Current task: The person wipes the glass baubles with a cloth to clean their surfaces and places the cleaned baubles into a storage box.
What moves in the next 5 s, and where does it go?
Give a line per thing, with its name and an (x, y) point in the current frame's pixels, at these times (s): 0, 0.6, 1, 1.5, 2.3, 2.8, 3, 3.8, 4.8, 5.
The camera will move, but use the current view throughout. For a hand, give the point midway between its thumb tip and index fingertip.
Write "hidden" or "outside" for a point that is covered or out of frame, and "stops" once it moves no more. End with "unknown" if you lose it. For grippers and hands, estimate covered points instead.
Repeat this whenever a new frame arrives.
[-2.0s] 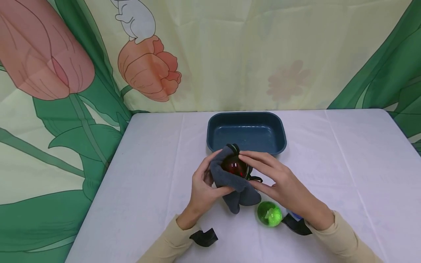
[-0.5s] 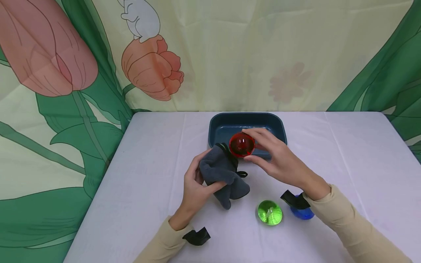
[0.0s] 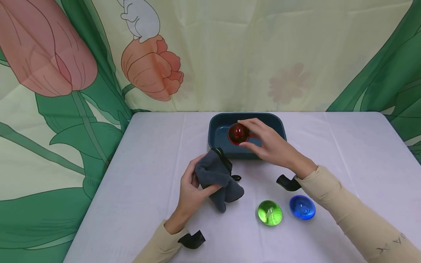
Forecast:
red glass bauble: (239, 133) (235, 133) (234, 136) (239, 137) (232, 144) stops
right hand: (242, 135) (239, 135) (239, 136) (240, 139) (248, 129) (254, 138) (257, 143) (263, 183) (267, 220) (267, 220)

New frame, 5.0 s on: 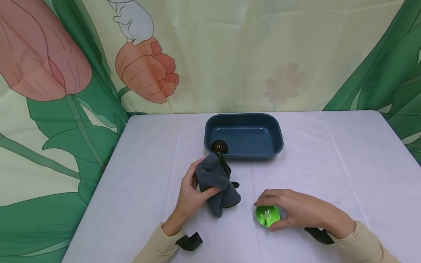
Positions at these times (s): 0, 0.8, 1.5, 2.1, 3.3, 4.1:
green glass bauble: (267, 215) (263, 192) (249, 170) (243, 170) (234, 170) (234, 170)
dark grey cloth: (216, 182) (217, 181) (225, 180) (232, 186) stops
left hand: (215, 172) (215, 171) (224, 169) (234, 171) stops
right hand: (264, 221) (261, 197) (249, 177) (244, 176) (244, 176) (244, 172)

